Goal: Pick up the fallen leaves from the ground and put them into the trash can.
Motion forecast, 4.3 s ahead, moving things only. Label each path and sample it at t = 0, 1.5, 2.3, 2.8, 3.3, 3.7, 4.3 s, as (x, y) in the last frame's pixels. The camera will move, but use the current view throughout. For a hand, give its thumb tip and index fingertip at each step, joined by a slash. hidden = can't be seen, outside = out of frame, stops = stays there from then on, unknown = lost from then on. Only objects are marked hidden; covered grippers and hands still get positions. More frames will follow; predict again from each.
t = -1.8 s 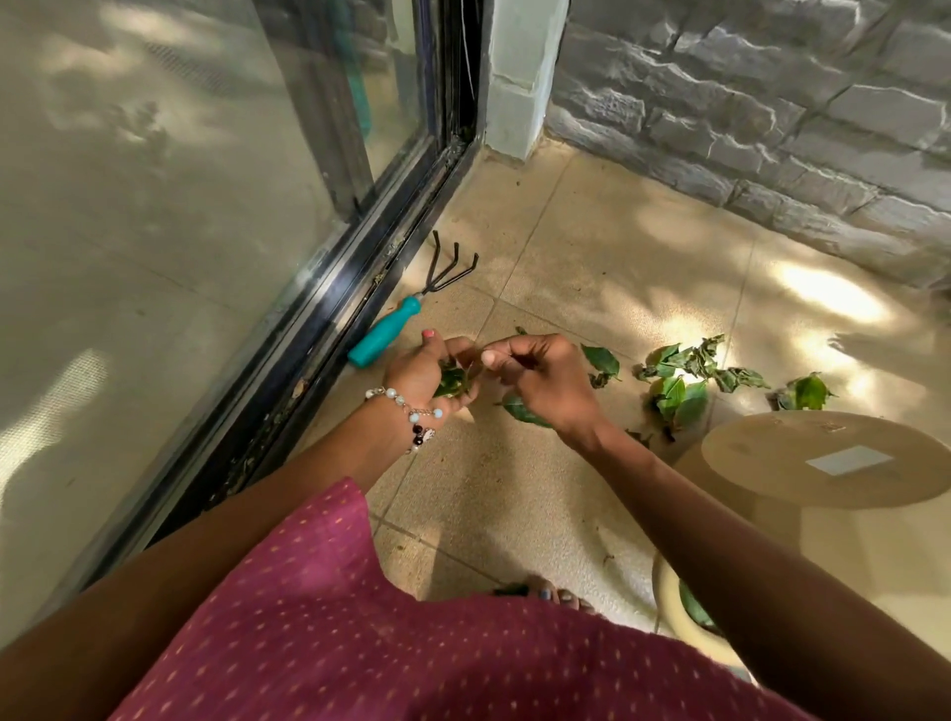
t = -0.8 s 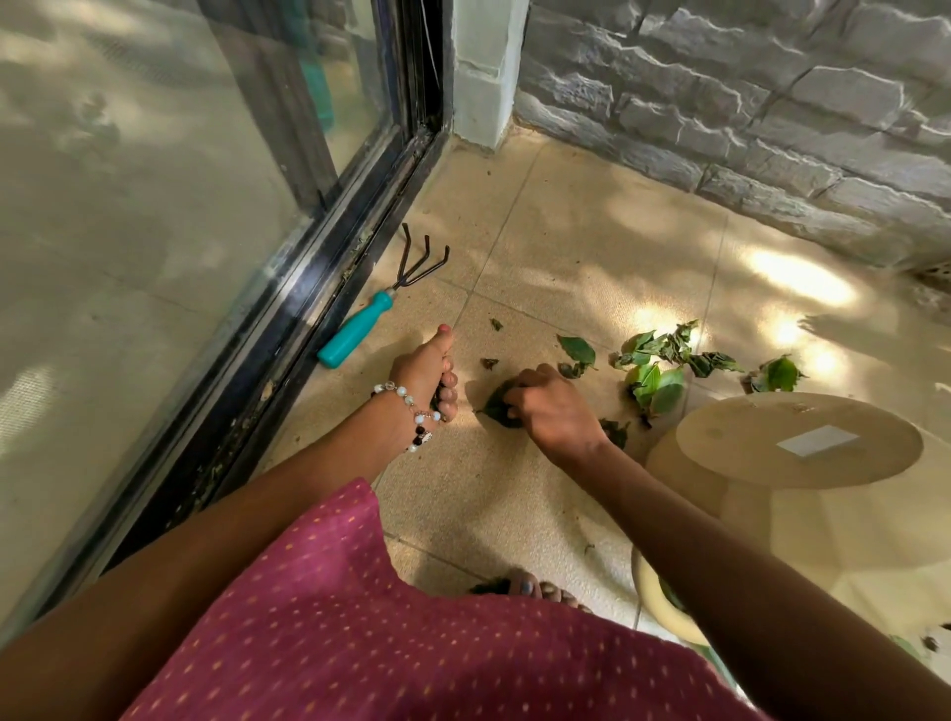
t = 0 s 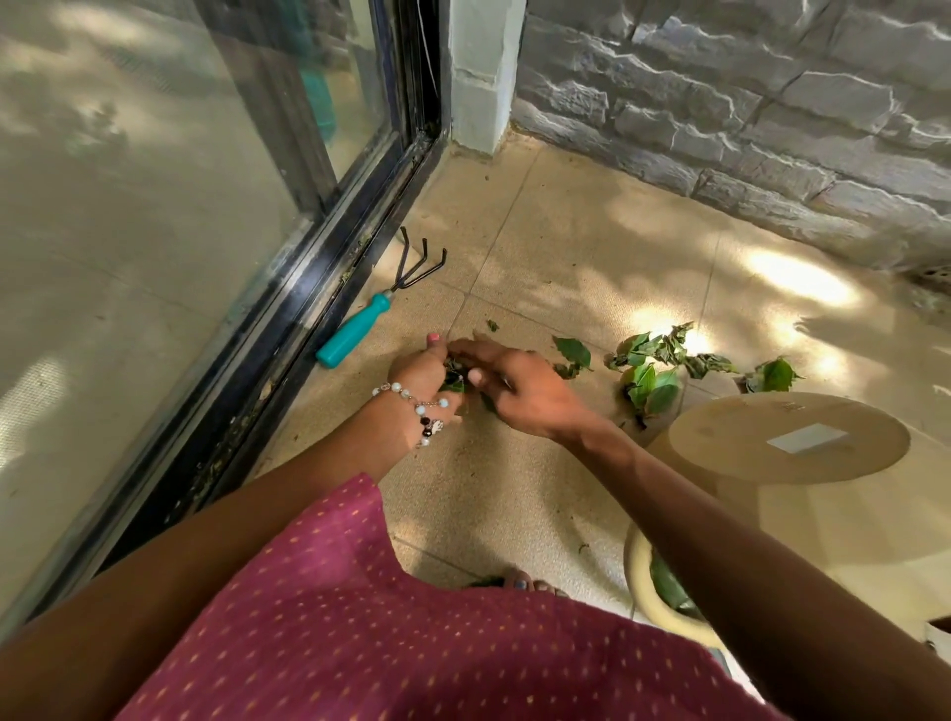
bunch of green and dry leaves: (452, 378) (437, 381) (479, 397) (536, 366) (636, 324) (561, 317) (573, 354)
left hand: (444, 342)/(456, 358) (446, 355)/(448, 356) (487, 347)/(498, 356) (521, 293)/(549, 343) (665, 281)/(660, 313) (582, 302)/(577, 310) (576, 293)/(590, 339)
right hand: (471, 375)/(449, 346) (482, 378)/(474, 370) (568, 374)/(555, 375) (548, 344)/(549, 319) (696, 310)/(716, 289) (643, 349)/(668, 328) (611, 321)/(617, 310)

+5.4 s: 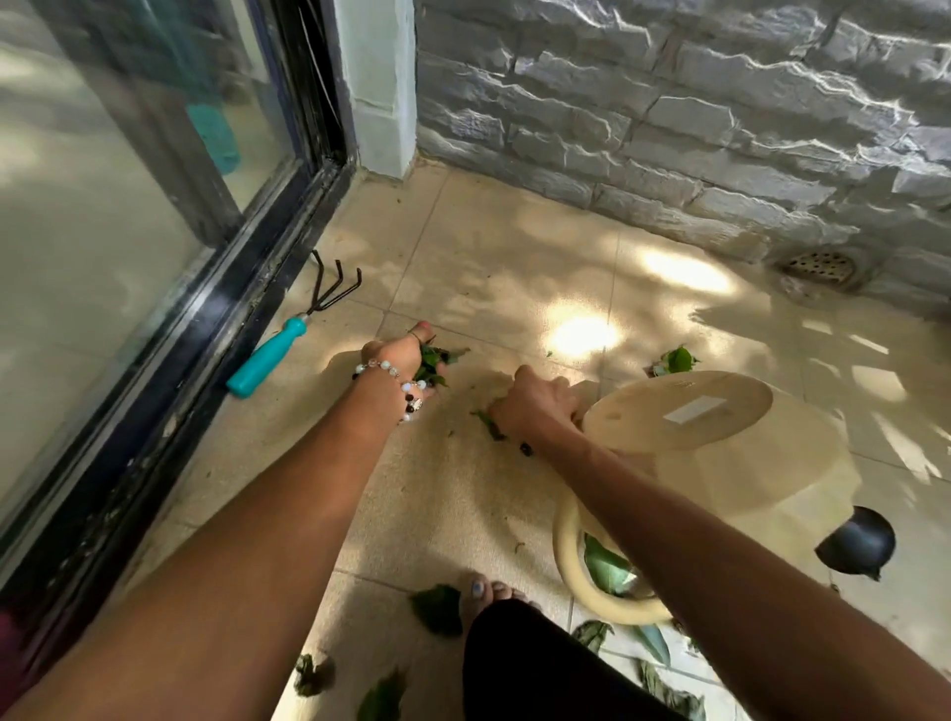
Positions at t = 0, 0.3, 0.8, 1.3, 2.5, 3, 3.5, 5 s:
bunch of green and dry leaves: (431, 364) (431, 365) (470, 364) (488, 373) (558, 375) (677, 342) (650, 253) (646, 380)
beige watering can: (713, 476) (713, 476) (713, 476) (713, 476) (713, 476) (693, 489) (442, 352) (442, 352)
left hand: (435, 326)/(422, 347) (437, 331)/(429, 348) (471, 353)/(478, 345) (493, 313)/(496, 345) (567, 316)/(570, 358) (682, 282)/(691, 322) (698, 167)/(680, 215) (663, 319)/(661, 365)
right hand: (501, 412)/(512, 391) (498, 413)/(493, 417) (503, 332)/(501, 323) (505, 373)/(476, 368) (602, 336)/(580, 340) (855, 445)/(812, 480) (723, 332)/(663, 344) (653, 411)/(651, 412)

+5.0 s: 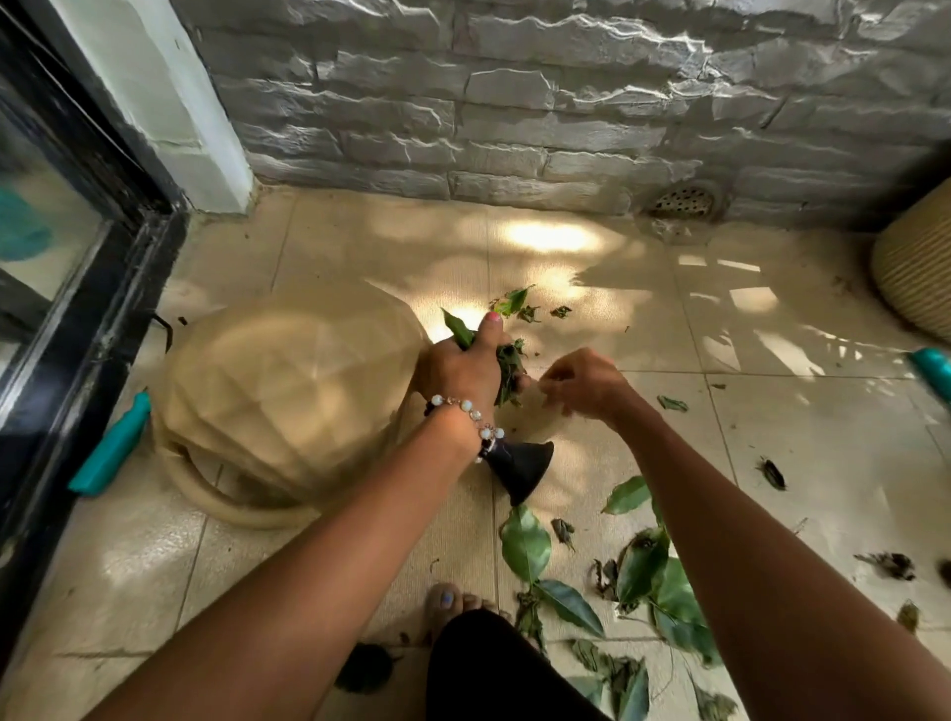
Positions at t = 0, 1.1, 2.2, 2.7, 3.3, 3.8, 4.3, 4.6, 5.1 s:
bunch of green and dry leaves: (505, 366) (483, 323) (533, 390) (539, 403) (556, 351) outside hidden hidden hidden
left hand: (503, 301)/(516, 346) (457, 281)/(463, 312) (538, 334)/(523, 375) (535, 356)/(541, 386) (534, 300)/(542, 333) outside unknown
right hand: (542, 387)/(544, 388) (518, 334)/(497, 299) (593, 459)/(554, 398) (578, 474)/(553, 447) (626, 328)/(614, 339) outside unknown

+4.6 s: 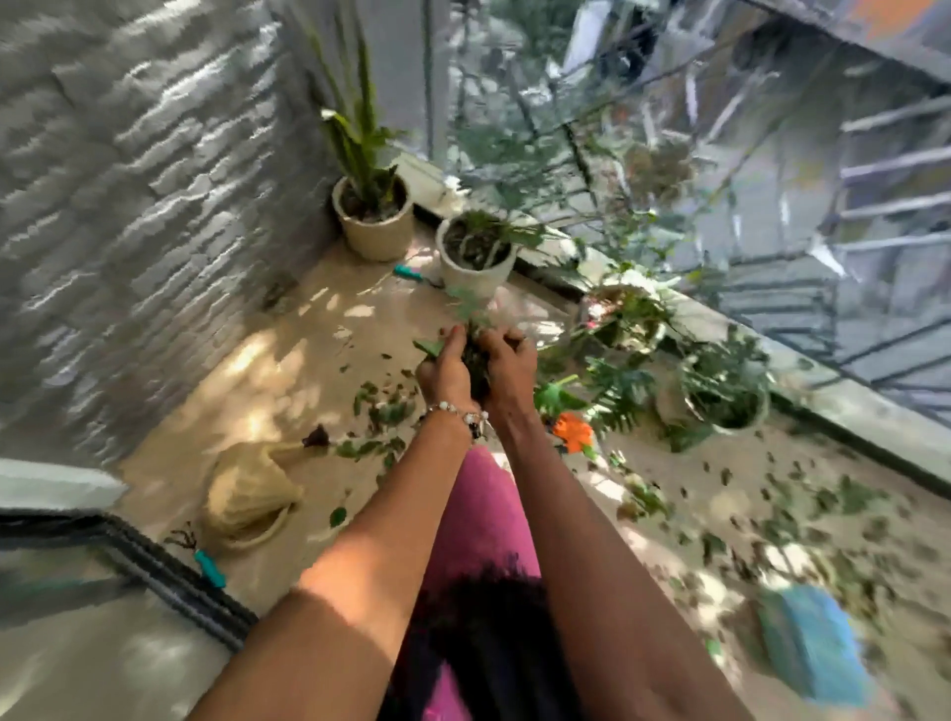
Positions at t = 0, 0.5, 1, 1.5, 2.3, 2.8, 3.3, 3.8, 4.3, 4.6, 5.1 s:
bunch of green and dry leaves: (475, 364) (691, 416) outside outside outside outside outside outside hidden hidden hidden
left hand: (470, 326)/(468, 342) (721, 379)/(692, 387) outside outside outside outside outside outside outside outside (949, 642)/(923, 618)
right hand: (473, 337)/(487, 344) (718, 393)/(727, 396) outside outside outside outside outside outside outside outside outside

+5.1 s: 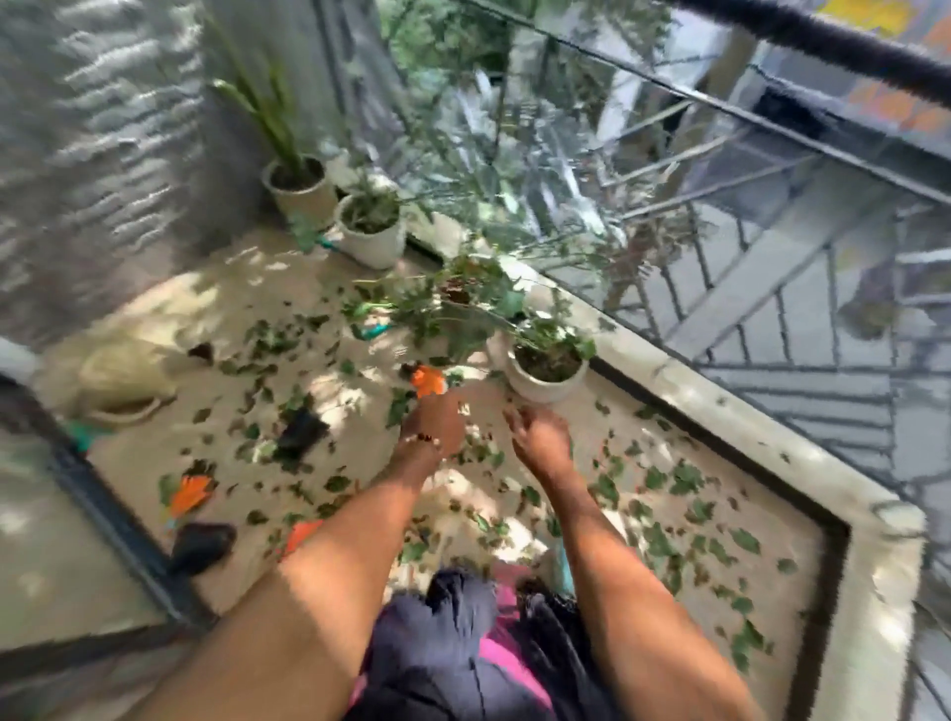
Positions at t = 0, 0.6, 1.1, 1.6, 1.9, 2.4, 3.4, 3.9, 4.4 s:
small bunch of green and dry leaves: hidden hidden hidden hidden hidden hidden (249, 323) (244, 335) (236, 347)
left hand: (454, 413)/(457, 407) (325, 345)/(318, 341) (243, 311)/(239, 311) (138, 276)/(139, 275) (138, 275)/(139, 277) (219, 323)/(219, 324) (230, 313)/(250, 318) (237, 333)/(243, 328) (232, 342)/(232, 338)
right hand: (509, 412)/(518, 425) (371, 312)/(391, 328) (281, 283)/(303, 294) (190, 252)/(212, 262) (207, 257)/(223, 265) (254, 295)/(260, 300) (250, 320)/(246, 319) (291, 310)/(287, 310) (260, 335)/(250, 322)

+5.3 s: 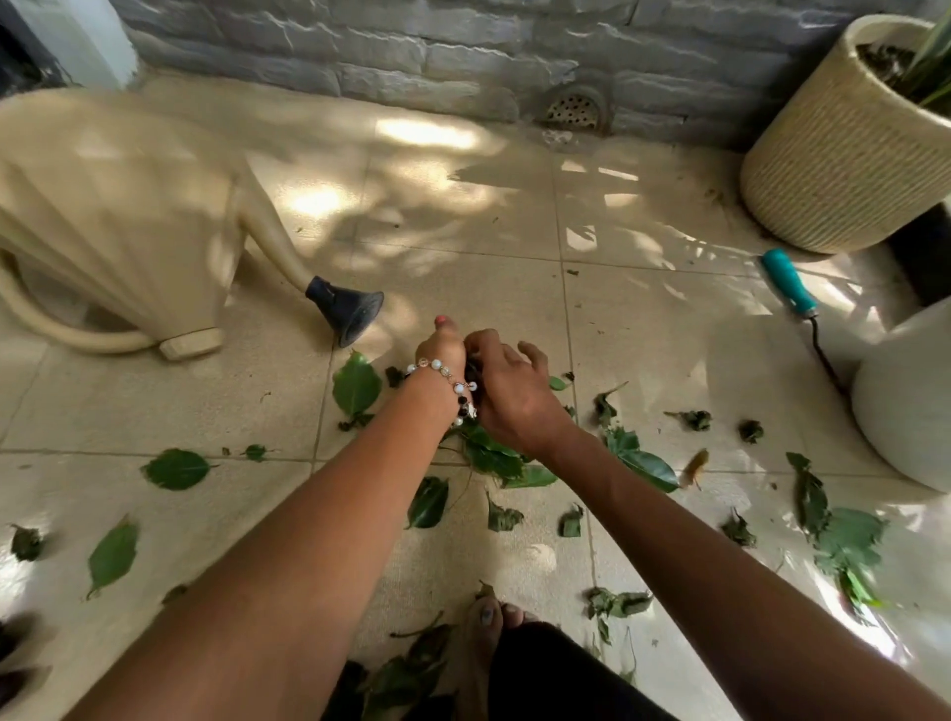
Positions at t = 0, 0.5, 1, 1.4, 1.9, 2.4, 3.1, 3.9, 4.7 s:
small bunch of green and dry leaves: (470, 375) (480, 375) (502, 382) (563, 400) (551, 390) (531, 388) (462, 373) (567, 408) (593, 429)
left hand: (449, 315)/(473, 352) (470, 335)/(488, 362) (497, 339)/(516, 372) (555, 328)/(553, 373) (560, 351)/(568, 381) (523, 340)/(544, 382) (460, 325)/(438, 357) (573, 352)/(530, 374) (607, 361)/(599, 395)
right hand: (472, 384)/(468, 350) (556, 426)/(544, 373) (566, 420)/(558, 412) (577, 392)/(555, 375) (600, 415)/(595, 378) (583, 379)/(591, 364) (546, 371)/(516, 341) (604, 393)/(603, 380) (699, 438)/(709, 403)

